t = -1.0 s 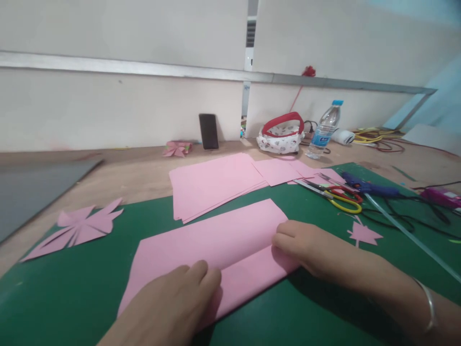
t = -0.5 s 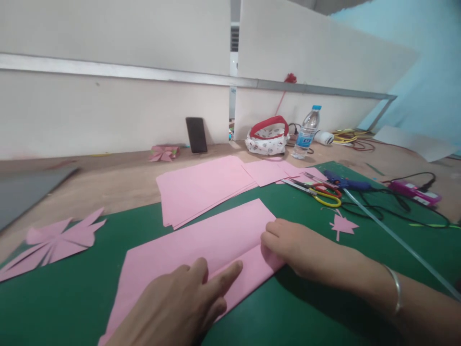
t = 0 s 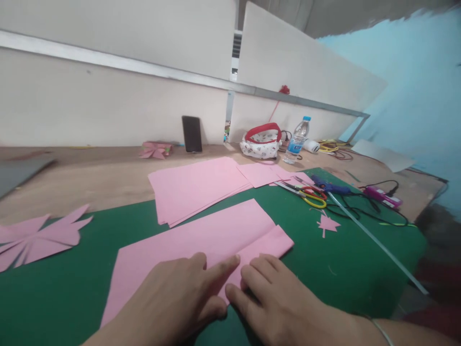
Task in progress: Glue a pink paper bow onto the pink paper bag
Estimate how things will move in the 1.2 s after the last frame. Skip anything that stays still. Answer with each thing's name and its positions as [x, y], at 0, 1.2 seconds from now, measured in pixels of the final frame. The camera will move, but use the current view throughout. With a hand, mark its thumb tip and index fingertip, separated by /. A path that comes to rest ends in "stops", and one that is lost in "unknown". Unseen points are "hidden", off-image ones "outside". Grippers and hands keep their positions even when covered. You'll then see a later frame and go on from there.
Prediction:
right hand: [243, 304]/[233, 288] [302, 263]/[305, 233]

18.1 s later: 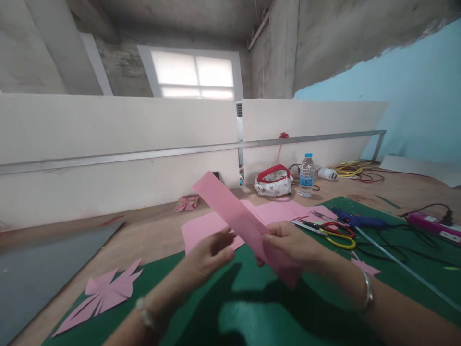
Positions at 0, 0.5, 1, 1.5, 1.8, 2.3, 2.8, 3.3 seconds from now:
folded pink paper sheet: [246, 227] [241, 269] [248, 275] [222, 267] [227, 247] [237, 276] [232, 295] [233, 309]
left hand: [249, 247]/[254, 241] [213, 212]/[228, 214] [221, 219]/[229, 219] [198, 212]/[207, 212] [215, 217]/[222, 224] [235, 238]/[230, 241] [232, 290]/[238, 280] [207, 305]/[220, 301]
right hand: [260, 237]/[257, 255] [257, 309]/[249, 298] [251, 313]/[244, 297] [245, 330]/[242, 327] [252, 297]/[249, 295] [240, 313]/[235, 281] [257, 309]/[238, 287] [261, 300]/[244, 287]

